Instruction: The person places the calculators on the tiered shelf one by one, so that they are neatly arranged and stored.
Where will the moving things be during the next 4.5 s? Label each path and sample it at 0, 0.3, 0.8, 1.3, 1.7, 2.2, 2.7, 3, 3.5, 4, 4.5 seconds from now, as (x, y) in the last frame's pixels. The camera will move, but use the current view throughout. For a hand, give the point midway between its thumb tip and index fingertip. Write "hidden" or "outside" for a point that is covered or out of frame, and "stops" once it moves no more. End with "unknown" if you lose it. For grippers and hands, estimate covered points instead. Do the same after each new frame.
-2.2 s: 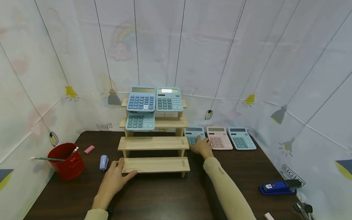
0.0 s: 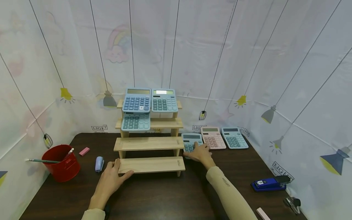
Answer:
light blue calculator: (193, 143) (194, 142) (197, 140) (199, 135) (202, 130) (194, 127) (184, 127) (181, 127) (175, 126) (169, 124) (165, 124)
right hand: (195, 146) (196, 145) (200, 141) (203, 136) (204, 132) (197, 130) (189, 130) (186, 130) (180, 131) (174, 130) (169, 126)

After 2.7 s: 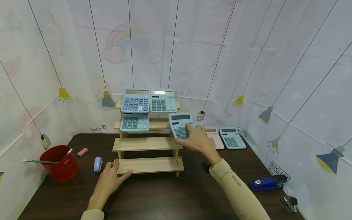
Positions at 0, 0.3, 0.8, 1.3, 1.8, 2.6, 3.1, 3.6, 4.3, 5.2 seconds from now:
light blue calculator: (183, 127) (180, 127) (174, 126) (168, 125) (164, 124) (163, 123) stops
right hand: (187, 130) (184, 130) (179, 131) (173, 130) (168, 127) (167, 125) (166, 125) (167, 124) (168, 123) (181, 128)

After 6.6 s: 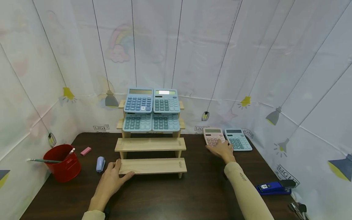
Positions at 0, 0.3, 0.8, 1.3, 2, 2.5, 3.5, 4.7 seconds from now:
pink calculator: (215, 139) (215, 139) (215, 139) (214, 138) (213, 141) (213, 144) (208, 149) (194, 150)
right hand: (218, 141) (219, 143) (219, 143) (219, 143) (218, 146) (218, 150) (216, 154) (202, 157)

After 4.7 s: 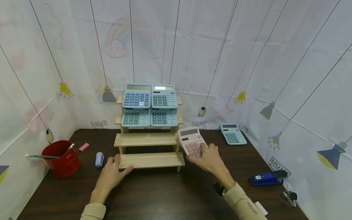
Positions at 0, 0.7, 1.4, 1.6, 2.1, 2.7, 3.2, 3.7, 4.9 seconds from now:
pink calculator: (193, 143) (181, 145) (169, 141) (166, 141) (161, 138) (152, 138) (144, 137) (136, 137) (136, 137)
right hand: (200, 151) (189, 154) (177, 149) (175, 147) (168, 144) (161, 144) (153, 143) (145, 142) (180, 141)

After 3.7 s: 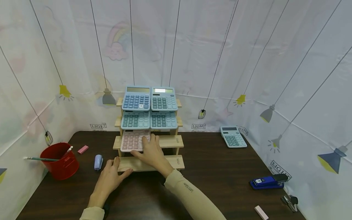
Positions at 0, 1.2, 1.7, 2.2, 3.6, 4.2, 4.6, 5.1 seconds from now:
right hand: (145, 145) (180, 143) (210, 138) (225, 134) (237, 139) (235, 140) (235, 143) (234, 145)

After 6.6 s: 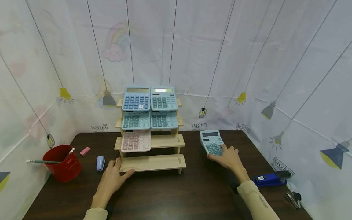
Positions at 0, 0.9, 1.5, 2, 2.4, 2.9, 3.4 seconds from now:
light blue calculator: (213, 144) (195, 147) (178, 147) (171, 145) (167, 143) (165, 140) (164, 139)
right hand: (220, 149) (202, 153) (186, 153) (179, 150) (175, 147) (172, 145) (171, 144)

